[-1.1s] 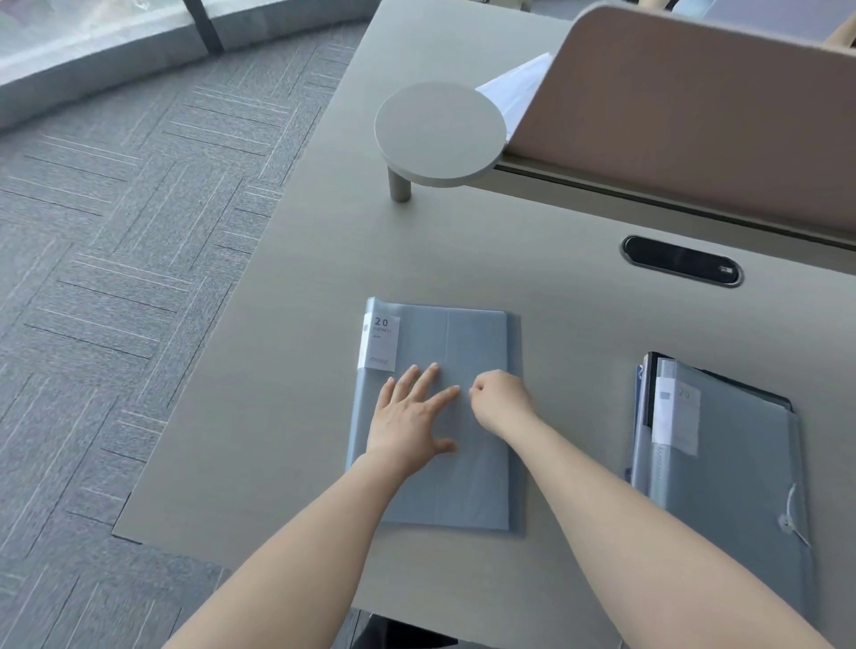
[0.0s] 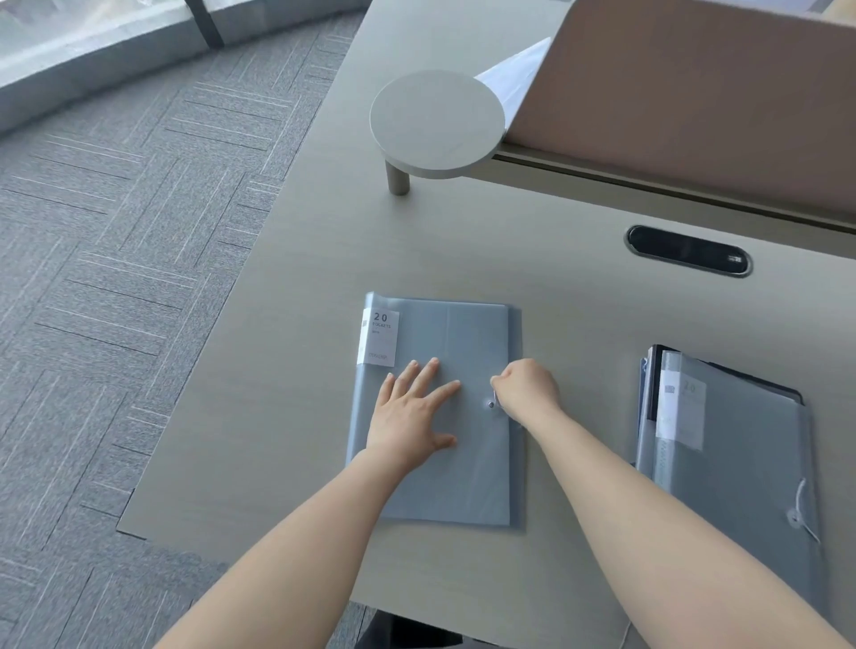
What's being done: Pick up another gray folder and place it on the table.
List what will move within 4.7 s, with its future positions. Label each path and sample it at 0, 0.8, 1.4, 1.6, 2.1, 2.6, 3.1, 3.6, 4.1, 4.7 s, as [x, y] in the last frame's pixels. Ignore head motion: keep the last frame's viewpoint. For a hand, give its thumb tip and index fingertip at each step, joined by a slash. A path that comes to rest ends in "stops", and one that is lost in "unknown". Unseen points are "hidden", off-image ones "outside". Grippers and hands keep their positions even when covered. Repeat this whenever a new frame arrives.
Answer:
translucent gray folder with string clasp: [436, 409] [438, 410] [436, 415] [439, 421] [444, 413] [533, 404] [717, 469] [754, 516] [746, 513] [743, 510]
left hand: [454, 434]/[456, 376] [420, 409]/[407, 366] [366, 396]/[355, 389] [371, 395]/[349, 411] [376, 376]/[367, 385] [453, 359]/[450, 366] [641, 422]/[623, 425] [683, 476]/[681, 479] [678, 472]/[677, 467] [716, 492]/[661, 453]
right hand: [505, 388]/[502, 401] [549, 399]/[546, 387] [529, 436]/[520, 438] [521, 440]/[527, 448] [528, 424]/[525, 433] [637, 424]/[645, 445] [823, 497]/[810, 512] [835, 550]/[818, 551] [812, 543]/[818, 551] [809, 537]/[817, 548]

